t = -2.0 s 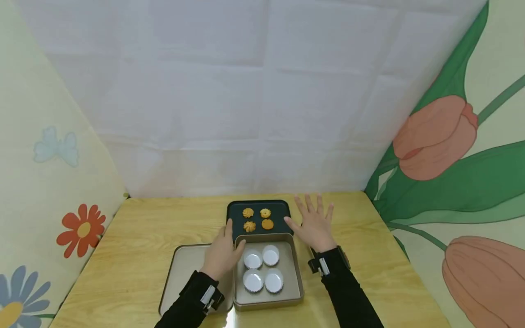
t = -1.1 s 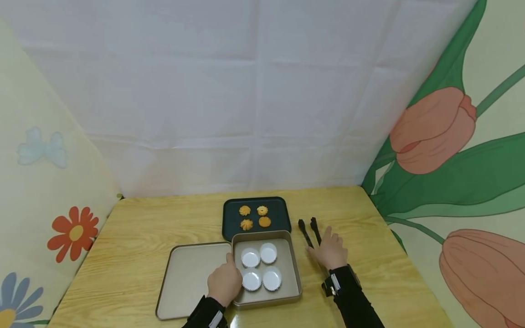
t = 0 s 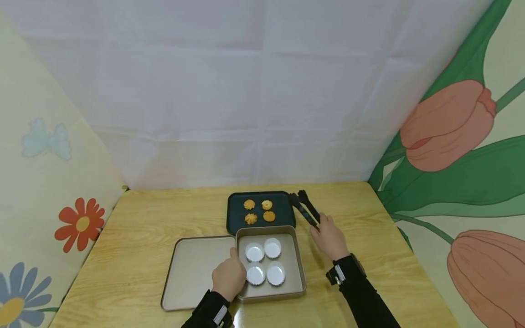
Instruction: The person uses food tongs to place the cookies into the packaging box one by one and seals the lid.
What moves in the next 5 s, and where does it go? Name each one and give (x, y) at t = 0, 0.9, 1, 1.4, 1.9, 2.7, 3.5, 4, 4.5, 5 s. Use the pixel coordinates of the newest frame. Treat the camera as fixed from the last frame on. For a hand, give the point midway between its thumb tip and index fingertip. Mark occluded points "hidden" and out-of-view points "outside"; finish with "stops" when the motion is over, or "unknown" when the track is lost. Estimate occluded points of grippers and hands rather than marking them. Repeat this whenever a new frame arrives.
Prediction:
black-tipped metal food tongs: (316, 221) (295, 215) (294, 215) (294, 215) (299, 215) (288, 249) (290, 247) (296, 209) (290, 203) (288, 203)
round orange cookie: (269, 216) (269, 216) (269, 216) (269, 214) (271, 208) (254, 247) (256, 254) stops
right hand: (309, 222) (282, 217) (281, 217) (282, 220) (288, 216) (278, 253) (277, 246) (285, 212) (280, 208) (278, 208)

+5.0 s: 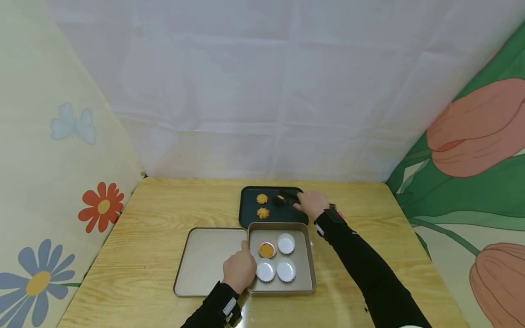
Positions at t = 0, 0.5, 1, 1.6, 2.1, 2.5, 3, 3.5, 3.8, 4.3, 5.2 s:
black-tipped metal food tongs: (301, 200) (304, 201) (303, 202) (302, 202) (306, 202) (316, 221) (319, 247) (317, 247) (320, 246) (303, 208) (286, 209)
pale yellow swirl cookie: (280, 198) (283, 198) (282, 200) (283, 200) (284, 199) (281, 211) (287, 238) (286, 241) stops
right hand: (291, 205) (294, 207) (294, 208) (294, 208) (298, 208) (304, 224) (309, 250) (306, 250) (310, 249) (289, 211) (275, 214)

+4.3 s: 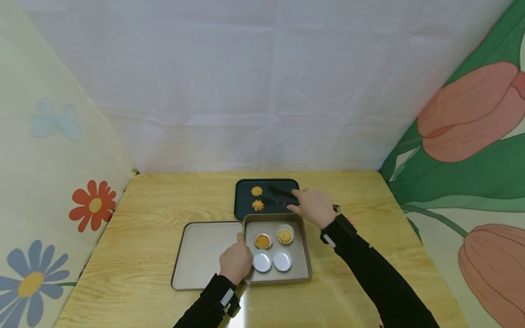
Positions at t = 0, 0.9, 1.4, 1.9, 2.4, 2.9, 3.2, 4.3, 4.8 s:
black-tipped metal food tongs: (298, 200) (281, 201) (283, 201) (302, 225) (297, 257) (297, 256) (297, 257) (280, 188) (277, 188)
golden flower-shaped cookie: (258, 205) (258, 203) (260, 200) (261, 218) (260, 257) (261, 258) stops
right hand: (284, 203) (270, 207) (273, 205) (289, 228) (287, 262) (286, 261) (285, 261) (272, 193) (269, 194)

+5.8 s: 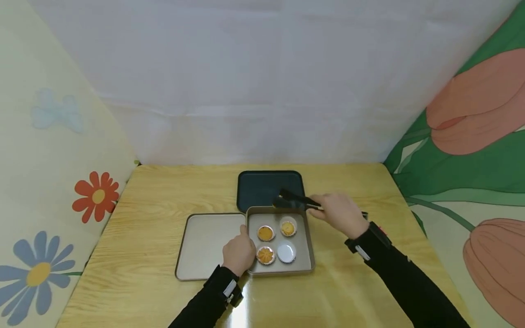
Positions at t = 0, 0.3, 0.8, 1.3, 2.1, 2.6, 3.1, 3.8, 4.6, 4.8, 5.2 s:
black-tipped metal food tongs: (317, 205) (327, 240) (326, 249) (324, 245) (337, 225) (336, 228) stops
golden ridged cookie: (281, 198) (287, 233) (289, 245) (283, 254) stops
square metal box lid: (212, 246) (212, 246) (212, 246) (212, 246) (212, 246) (212, 246) (212, 246) (212, 246) (210, 244) (205, 239) (208, 208)
left hand: (239, 236) (238, 235) (237, 233) (237, 233) (238, 234) (238, 234) (238, 234) (226, 253) (228, 275) (219, 268) (200, 232)
right hand: (303, 209) (314, 243) (313, 254) (311, 246) (331, 222) (329, 227) (327, 231) (331, 224) (329, 223) (328, 221) (317, 216)

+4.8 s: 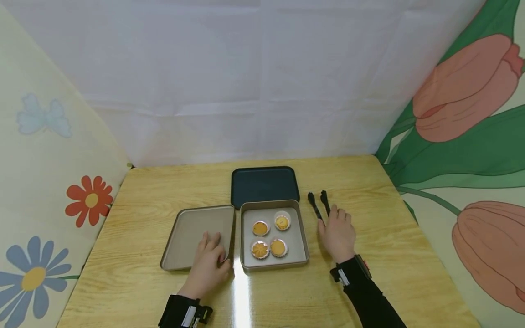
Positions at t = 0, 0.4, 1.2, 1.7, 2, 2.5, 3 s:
square metal box lid: (200, 237) (201, 205) (259, 193) (272, 209) (274, 221) (273, 231) (273, 231)
left hand: (215, 264) (194, 229) (216, 210) (231, 204) (233, 217) (234, 229) (234, 231)
right hand: (321, 214) (309, 209) (283, 196) (296, 195) (294, 206) (290, 216) (290, 217)

